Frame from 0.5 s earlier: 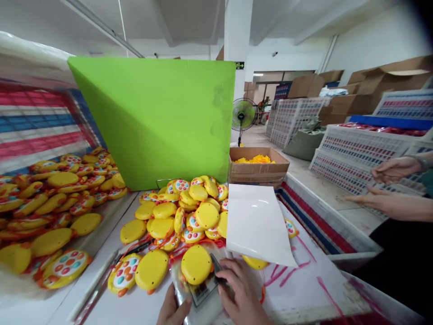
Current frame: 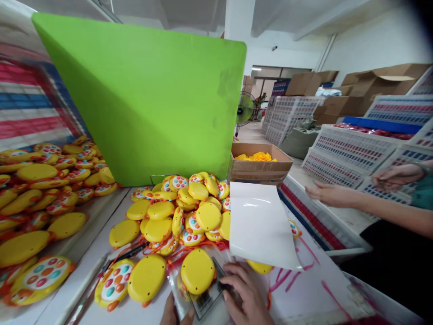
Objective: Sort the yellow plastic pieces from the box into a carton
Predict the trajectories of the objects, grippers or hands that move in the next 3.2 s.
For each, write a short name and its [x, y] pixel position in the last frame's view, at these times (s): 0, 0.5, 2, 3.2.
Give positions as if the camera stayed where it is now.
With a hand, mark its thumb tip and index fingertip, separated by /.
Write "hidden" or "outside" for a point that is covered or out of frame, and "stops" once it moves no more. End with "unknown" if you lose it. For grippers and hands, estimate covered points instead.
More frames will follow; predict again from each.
glossy white sheet: [260, 225] [260, 225] [260, 225] [319, 219]
right hand: [231, 292]/[222, 284] [231, 292]/[224, 282] [232, 297]/[223, 286] [306, 235]/[303, 231]

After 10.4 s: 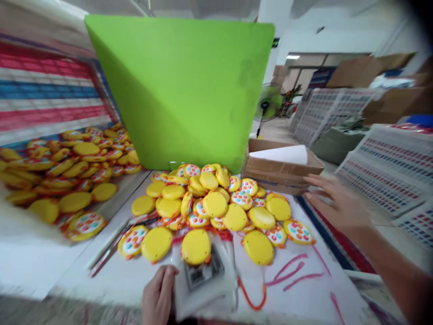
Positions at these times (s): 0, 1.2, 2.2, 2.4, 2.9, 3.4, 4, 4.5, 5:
round yellow plastic toy: [196, 246] [196, 246] [195, 292] [188, 301] outside outside outside [146, 309] [172, 306]
small white wiping pad: hidden hidden hidden hidden hidden hidden [125, 217] [174, 268] [172, 316]
left hand: [173, 271]/[175, 283] [186, 320]/[201, 308] [179, 290]/[178, 268] [169, 303]/[170, 277] outside/[109, 312] outside/[97, 322] outside/[98, 310] [117, 314]/[126, 290] [138, 312]/[151, 287]
right hand: [308, 194]/[304, 181] [220, 271]/[219, 250] [198, 289]/[195, 260] [193, 275]/[185, 268] [141, 237]/[137, 236] [133, 223]/[134, 222] [128, 218]/[127, 212] [170, 270]/[176, 255] [168, 318]/[179, 275]

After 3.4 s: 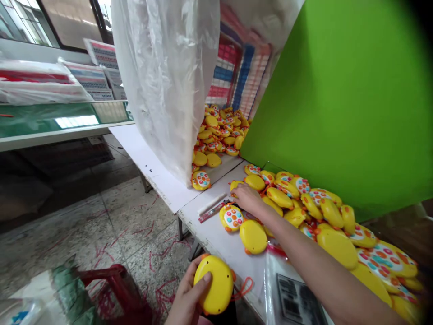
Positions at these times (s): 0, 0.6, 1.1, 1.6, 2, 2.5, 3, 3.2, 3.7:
round yellow plastic toy: [214, 284] [214, 271] [245, 285] [275, 310] outside outside [278, 317] [278, 313] [242, 260]
small white wiping pad: hidden [233, 189] [300, 284] outside [307, 322] outside [306, 315] [282, 320] [292, 262]
left hand: [211, 270]/[208, 257] [213, 260]/[209, 248] [245, 277]/[234, 254] [270, 297]/[265, 276] [286, 322]/[268, 287] [280, 316]/[267, 286] [275, 305]/[265, 280] [273, 301]/[267, 280] [245, 255]/[238, 236]
right hand: [234, 197]/[232, 196] [236, 192]/[236, 186] [303, 285]/[296, 269] outside/[298, 293] [312, 317]/[300, 302] [308, 319]/[300, 308] [304, 310]/[288, 290] [286, 323]/[287, 290] [297, 267]/[291, 259]

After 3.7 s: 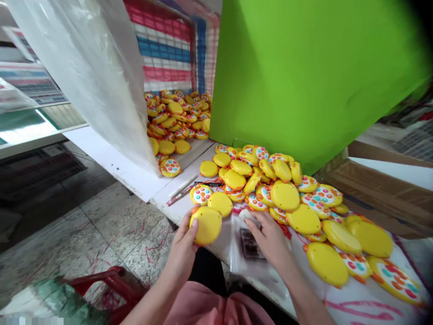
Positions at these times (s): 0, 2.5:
cardboard box of yellow pieces: [380, 188] [413, 183]
left hand: [198, 218]/[198, 207] [371, 160]/[350, 163]
right hand: [248, 219]/[247, 215] outside

